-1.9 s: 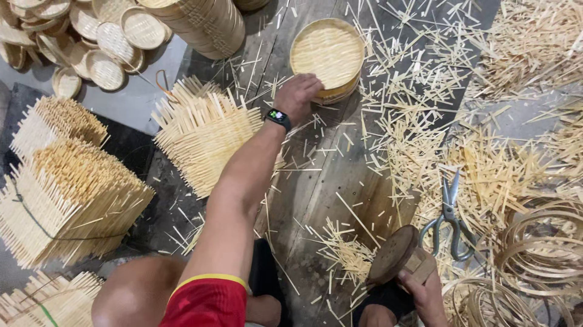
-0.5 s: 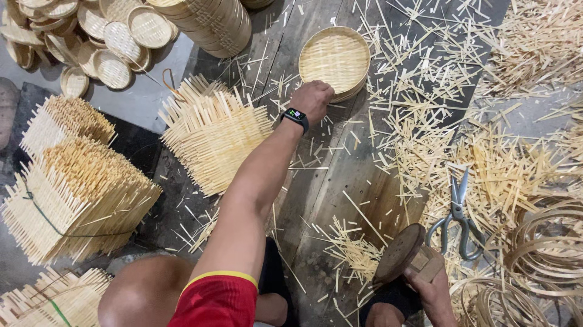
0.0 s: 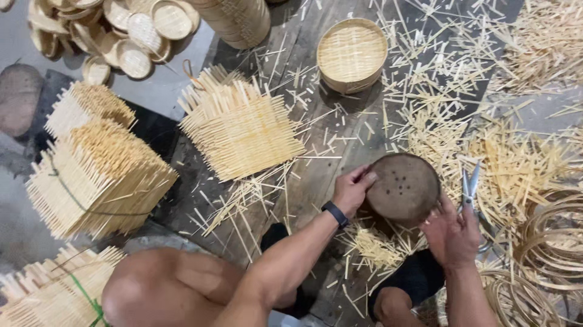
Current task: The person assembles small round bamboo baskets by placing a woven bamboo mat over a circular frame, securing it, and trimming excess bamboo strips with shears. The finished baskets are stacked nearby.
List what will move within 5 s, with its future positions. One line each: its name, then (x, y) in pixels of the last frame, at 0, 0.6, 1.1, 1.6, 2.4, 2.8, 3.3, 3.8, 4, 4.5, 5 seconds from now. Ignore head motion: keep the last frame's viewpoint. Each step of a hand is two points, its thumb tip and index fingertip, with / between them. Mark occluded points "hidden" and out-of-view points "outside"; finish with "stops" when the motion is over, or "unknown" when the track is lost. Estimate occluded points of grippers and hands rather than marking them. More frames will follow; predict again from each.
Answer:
woven bamboo mat: (251, 134) (241, 143) (387, 196) (393, 203) (388, 196) (388, 197) (409, 185) stops
bunch of thin bamboo rings: (510, 302) (510, 302) (510, 302) (510, 302) (510, 302) (510, 302) (510, 302) outside outside outside outside
left hand: (377, 177)/(377, 170) (266, 160)/(270, 154) (372, 213)/(385, 208) (369, 184)/(364, 173) (358, 181)/(352, 173) (359, 182)/(341, 163) (336, 159)/(310, 145) (311, 146)/(301, 133) (312, 146)/(302, 134) (310, 147)/(304, 136) (306, 145)/(303, 134)
right hand: (462, 208)/(430, 192) (424, 231)/(420, 226) (449, 212)/(442, 210) (427, 210)/(433, 201) (419, 206)/(428, 203) (425, 209)/(445, 206) (504, 276)/(517, 280) (473, 307)/(488, 319) outside/(493, 323) (574, 292)/outside outside

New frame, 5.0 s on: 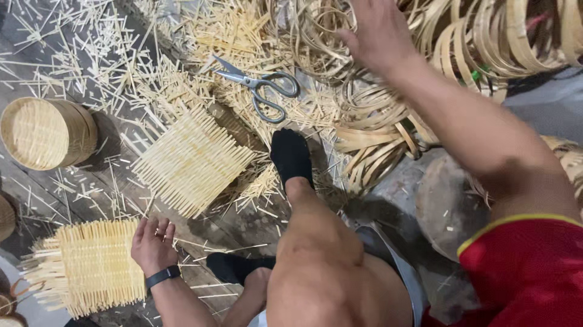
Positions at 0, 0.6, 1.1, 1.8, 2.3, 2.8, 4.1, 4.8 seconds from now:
thin bamboo ring: hidden hidden hidden hidden outside (187, 191) (192, 214) (134, 182)
bunch of thin bamboo rings: (326, 36) outside stops
bundle of bamboo hoops: (378, 132) (363, 127) (396, 0) outside outside stops
left hand: (153, 222)/(145, 218) (156, 212)/(151, 209) (162, 209)/(157, 206) (174, 202)/(171, 199) (143, 165)/(133, 151) (110, 194)/(127, 175) (84, 172)/(137, 206) (71, 198)/(92, 195)
right hand: (340, 45)/(352, 7) (368, 124)/(356, 94) outside outside outside (114, 167)/(88, 158) (134, 210)/(123, 199) (131, 121)/(144, 140)

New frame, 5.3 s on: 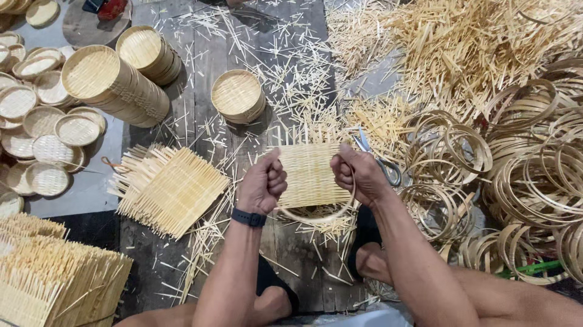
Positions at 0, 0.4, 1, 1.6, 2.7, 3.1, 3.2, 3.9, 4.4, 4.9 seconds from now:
woven bamboo mat: (310, 174) (310, 174) (310, 174) (310, 174) (305, 179) (316, 169) (318, 171) (317, 167) (311, 162) (339, 155)
thin bamboo ring: (314, 186) (300, 180) (303, 188) (302, 186) (306, 190) (316, 182) (316, 185) (313, 186) (307, 186) hidden
left hand: (275, 150)/(272, 168) (261, 154)/(266, 163) (277, 189)/(274, 185) (276, 192)/(272, 187) (282, 187)/(280, 186) (309, 156)/(309, 152) (309, 157)/(309, 155) (304, 156)/(306, 156) (302, 157)/(301, 159) (309, 182)/(305, 173)
right hand: (343, 148)/(343, 169) (336, 154)/(333, 157) (330, 183)/(332, 176) (329, 178)/(331, 176) (330, 180)/(332, 177) (311, 205)/(311, 213) (312, 205)/(312, 214) (316, 196)/(319, 205) (311, 156)/(315, 160) (410, 143)/(409, 142)

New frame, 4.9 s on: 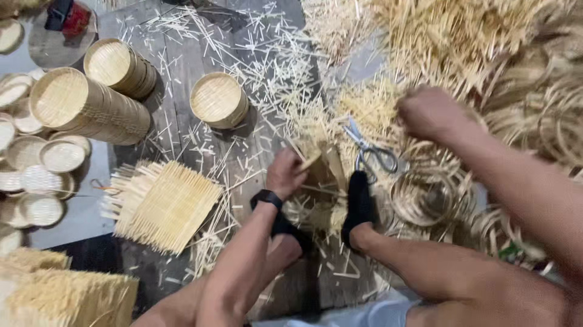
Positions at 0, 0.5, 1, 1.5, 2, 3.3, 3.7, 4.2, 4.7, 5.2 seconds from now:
round wooden mold with block handle: (312, 163) (289, 185) (285, 170) (289, 170) (291, 168) (297, 178) (296, 180) (295, 180) (294, 179) (300, 182)
woven bamboo mat: (312, 156) (293, 174) (287, 161) (291, 160) (293, 158) (297, 169) (296, 171) (296, 172) (293, 172) (299, 174)
metal shears: (364, 147) (351, 159) (362, 184) (378, 175) (366, 161) (336, 160) (329, 158) (336, 151) (334, 153) (331, 147)
left hand: (301, 173)/(296, 165) (295, 208)/(291, 174) (302, 181)/(276, 152) (304, 182)/(275, 154) (308, 177)/(274, 158) (309, 197)/(297, 163) (306, 197)/(293, 165) (309, 197)/(289, 165) (312, 196)/(300, 167) (312, 192)/(291, 171)
right hand: (400, 119)/(399, 118) (358, 188)/(368, 170) (358, 200)/(369, 201) (382, 182)/(390, 177) (364, 177)/(374, 182) (348, 177)/(357, 169) (346, 174)/(353, 169) (347, 175)/(360, 167) stops

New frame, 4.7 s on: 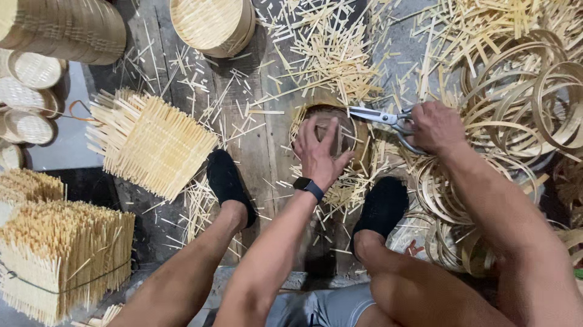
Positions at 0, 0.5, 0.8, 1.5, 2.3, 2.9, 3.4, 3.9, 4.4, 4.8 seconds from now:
round wooden mold with block handle: (326, 131) (333, 136) (328, 133) (334, 135) (344, 143) (354, 123) (357, 126) (358, 117) (378, 128) (381, 135)
woven bamboo mat: (326, 127) (333, 133) (328, 129) (334, 131) (345, 141) (355, 128) (361, 135) (362, 126) (376, 132) (370, 131)
metal shears: (390, 119) (388, 118) (386, 116) (378, 114) (460, 62) stops
left hand: (346, 154)/(336, 117) (346, 151)/(324, 119) (348, 147)/(312, 116) (340, 154)/(333, 111) (334, 110)/(331, 109) (324, 97)/(321, 96) (327, 121)/(327, 124) (344, 140)/(344, 138) (358, 125)/(355, 109) (329, 104)/(333, 105)
right hand: (401, 130)/(420, 119) (396, 131)/(419, 121) (400, 125)/(416, 116) (391, 129)/(410, 112) (370, 131)/(371, 132) (384, 121)/(386, 125) (391, 119)/(392, 122) (385, 135)/(385, 140) (368, 139)/(393, 115) (389, 146)/(397, 119)

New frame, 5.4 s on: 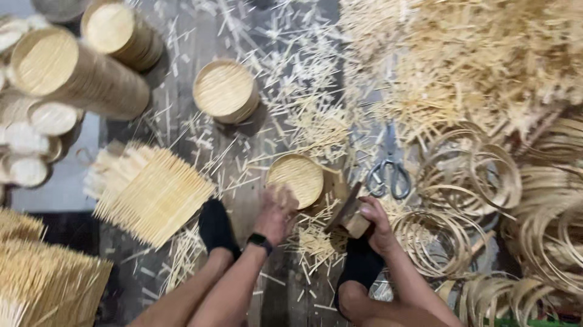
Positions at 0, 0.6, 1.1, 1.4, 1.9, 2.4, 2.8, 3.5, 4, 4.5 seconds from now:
round wooden mold with block handle: (349, 213) (354, 215) (356, 213) (355, 215) (320, 201) (324, 198) (327, 193) (328, 194) hidden hidden
woven bamboo mat: (295, 181) (196, 89) (192, 84) (197, 87) (217, 84) stops
woven bamboo mat: (158, 195) (158, 195) (158, 195) (158, 195) (158, 195) (164, 198) (174, 193) (182, 195) (316, 191) (320, 189)
left hand: (282, 213)/(286, 203) (216, 121)/(224, 114) (212, 118)/(220, 111) (211, 119)/(221, 115) (304, 182)/(305, 179) (222, 196)/(188, 172) (212, 214)/(190, 186) (169, 187)/(169, 186) (316, 227)/(330, 210) (293, 191)/(283, 181)
right hand: (366, 212)/(358, 200) (374, 212)/(367, 202) (375, 210)/(368, 199) (374, 211)/(367, 201) (349, 188)/(336, 180) (349, 195)/(354, 190) (348, 195)/(348, 198) (359, 189)/(369, 183) (349, 189)/(351, 182) (350, 189)/(355, 180)

